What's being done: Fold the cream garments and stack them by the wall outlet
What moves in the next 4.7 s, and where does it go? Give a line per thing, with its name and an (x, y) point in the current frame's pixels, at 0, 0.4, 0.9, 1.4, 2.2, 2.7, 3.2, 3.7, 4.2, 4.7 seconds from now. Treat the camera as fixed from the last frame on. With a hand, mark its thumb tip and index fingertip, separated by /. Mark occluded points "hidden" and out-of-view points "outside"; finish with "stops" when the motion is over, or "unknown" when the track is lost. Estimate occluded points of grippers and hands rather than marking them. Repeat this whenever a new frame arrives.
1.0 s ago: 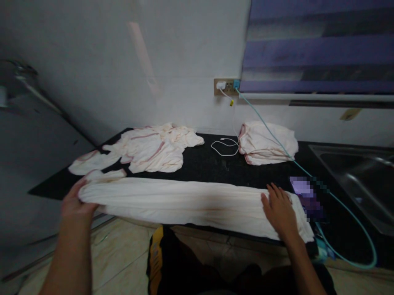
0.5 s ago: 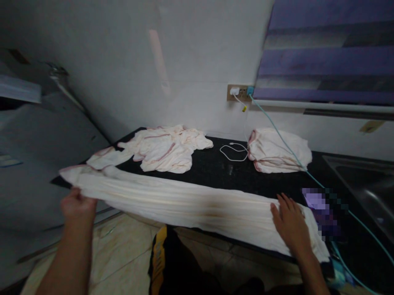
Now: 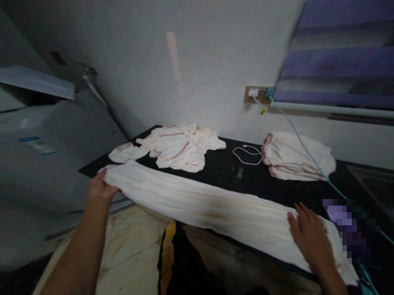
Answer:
long cream garment with pink trim: (206, 208) (206, 208) (201, 206) (197, 201) (207, 195) (224, 195) (220, 195) (201, 196) (193, 195) (193, 195)
left hand: (107, 164)/(124, 164) (121, 167)/(129, 164) unknown
right hand: (290, 217)/(294, 206) (290, 218)/(294, 206) (290, 216)/(294, 205) (316, 229)/(325, 219) (334, 269)/(338, 275) (350, 266)/(355, 260) (348, 266)/(351, 255) (279, 252)/(275, 235) (264, 251)/(255, 232) (296, 268)/(298, 259)

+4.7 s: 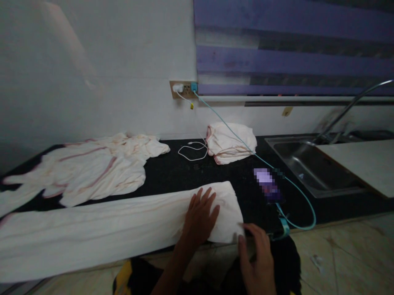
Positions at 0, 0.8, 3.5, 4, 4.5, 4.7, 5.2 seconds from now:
long cream garment with pink trim: (126, 225) (127, 227) (136, 225) (135, 222) stops
left hand: (216, 208)/(216, 195) (205, 212)/(203, 196) unknown
right hand: (240, 239)/(242, 229) (247, 217)/(250, 212) (176, 210)/(177, 198) (203, 199)/(204, 185) stops

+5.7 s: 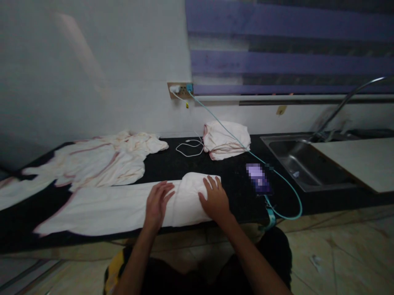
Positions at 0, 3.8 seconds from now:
long cream garment with pink trim: (135, 207) (187, 205)
left hand: (166, 188)/(168, 183) (189, 209)/(183, 199)
right hand: (201, 193)/(205, 180) (220, 197)/(222, 201)

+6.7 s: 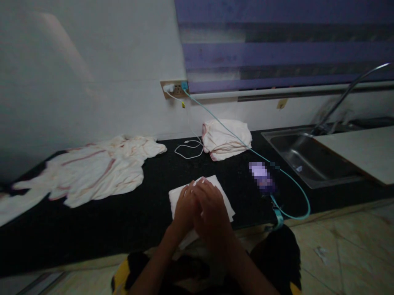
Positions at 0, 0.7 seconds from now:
left hand: (201, 201)/(205, 185) (185, 201)/(180, 191)
right hand: (196, 204)/(192, 190) (201, 206)/(204, 187)

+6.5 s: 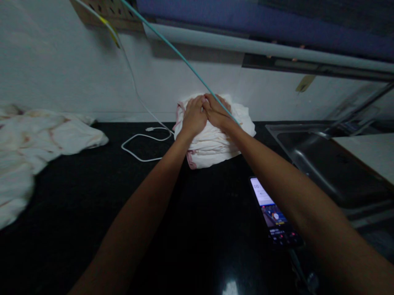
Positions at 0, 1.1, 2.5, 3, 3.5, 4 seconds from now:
long cream garment with pink trim: (209, 123) (212, 116) stops
left hand: (207, 105)/(207, 98) (165, 169)/(162, 166) (170, 174)/(171, 173) stops
right hand: (202, 101)/(202, 98) (203, 101)/(197, 95) (172, 176)/(171, 184) (173, 174)/(170, 182) stops

